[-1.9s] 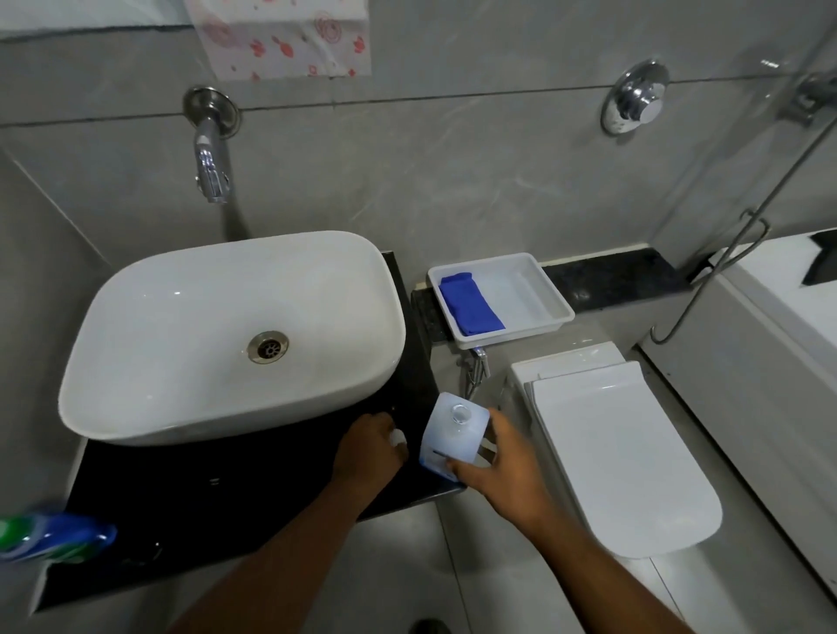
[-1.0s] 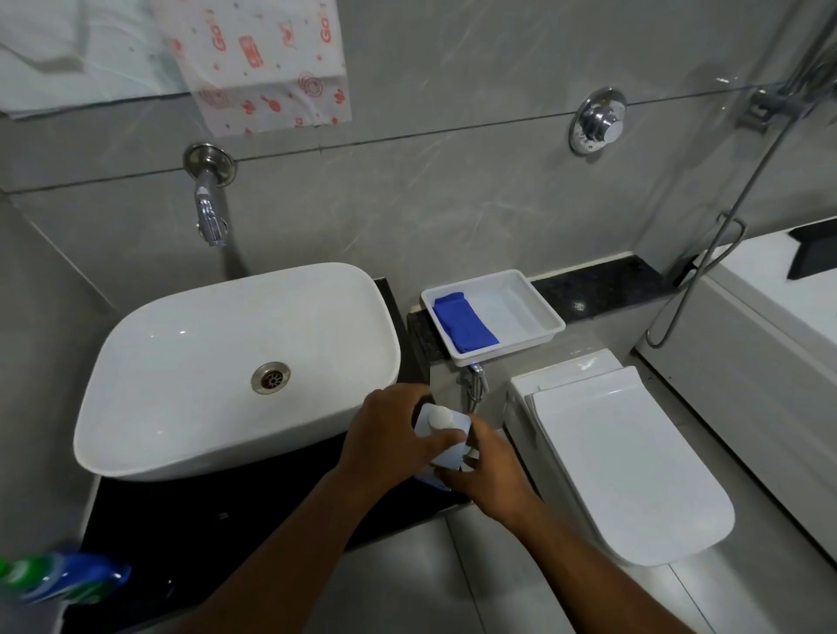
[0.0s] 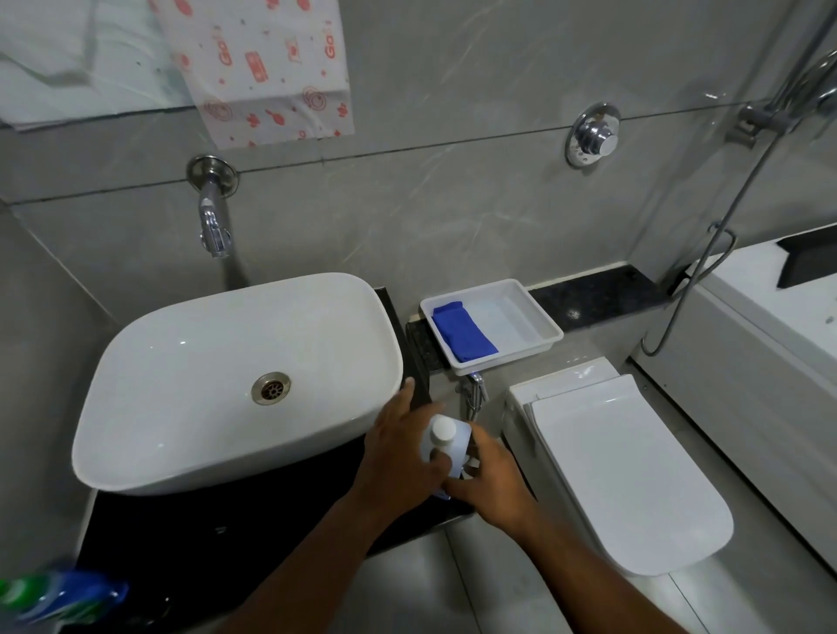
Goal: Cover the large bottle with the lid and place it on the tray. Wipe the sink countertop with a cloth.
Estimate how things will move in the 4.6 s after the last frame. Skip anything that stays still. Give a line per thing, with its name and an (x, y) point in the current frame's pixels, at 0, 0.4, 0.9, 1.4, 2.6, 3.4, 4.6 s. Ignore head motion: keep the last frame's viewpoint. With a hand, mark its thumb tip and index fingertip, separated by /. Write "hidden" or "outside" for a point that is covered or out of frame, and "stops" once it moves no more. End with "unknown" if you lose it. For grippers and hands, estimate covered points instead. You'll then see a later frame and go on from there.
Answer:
large translucent bottle of blue liquid: (449, 451) (444, 451) (450, 453) (438, 454) (530, 296) (507, 285) (507, 285)
small white bottle cap: (445, 429) (442, 429) (443, 429) (436, 432) (547, 269) (513, 258) (513, 258)
blue cloth: (462, 332) (462, 332) (462, 332) (462, 332) (462, 332) (455, 330) (424, 462)
left hand: (448, 449)/(435, 398) (460, 443)/(422, 404) (450, 444)/(435, 411) (442, 446)/(429, 416) (475, 383)/(435, 342) (471, 378)/(433, 349) (345, 553)/(315, 521)
right hand: (432, 480)/(447, 426) (431, 481)/(447, 428) (434, 482)/(445, 429) (398, 479)/(438, 422) (521, 302)/(546, 283) (451, 329)/(462, 301) (398, 482)/(412, 444)

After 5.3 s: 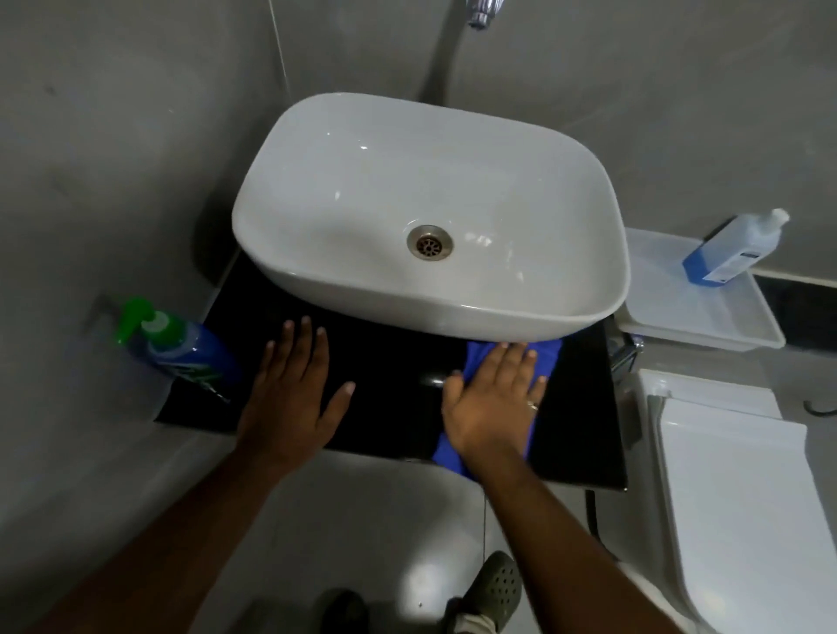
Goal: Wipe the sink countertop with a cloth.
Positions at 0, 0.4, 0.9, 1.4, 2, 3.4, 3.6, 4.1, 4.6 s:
blue cloth: (494, 403) (438, 437) (553, 397) (441, 424) (451, 415) (564, 406) (446, 415) (434, 418) (325, 401)
left hand: (349, 383)/(320, 335) (346, 375)/(320, 337) (343, 379)/(321, 338) (338, 375)/(316, 336) (337, 378)/(318, 339) (334, 378)/(319, 336) (337, 378)/(320, 338) (453, 414)/(437, 365) (340, 366)/(289, 326)
right hand: (459, 376)/(509, 345) (406, 460)/(413, 405) (516, 362)/(568, 359) (415, 448)/(423, 399) (422, 390)/(464, 356) (539, 382)/(582, 362) (414, 392)/(457, 357) (549, 403)/(576, 375) (547, 404)/(572, 381)

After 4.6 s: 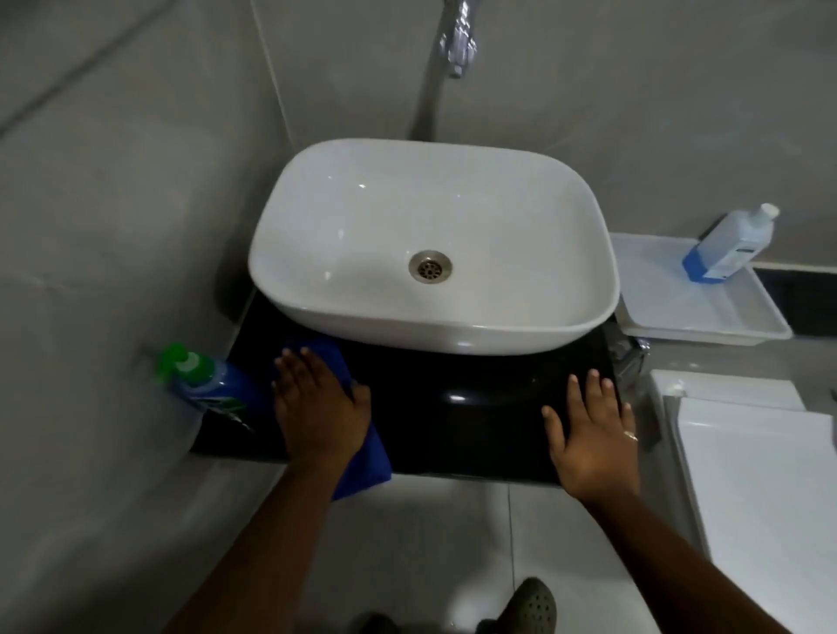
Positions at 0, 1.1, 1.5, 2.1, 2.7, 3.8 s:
blue cloth: (340, 421) (433, 424) (474, 438) (587, 432) (496, 434) (633, 289)
left hand: (352, 387)/(302, 353) (455, 393)/(412, 353) (476, 413)/(449, 365) (396, 406)/(368, 371) (411, 406)/(382, 379) (621, 351)/(607, 309)
right hand: (552, 409)/(576, 385) (550, 405)/(574, 376) (551, 405)/(578, 378) (572, 388)/(610, 362) (491, 415)/(494, 363) (610, 283)/(622, 263)

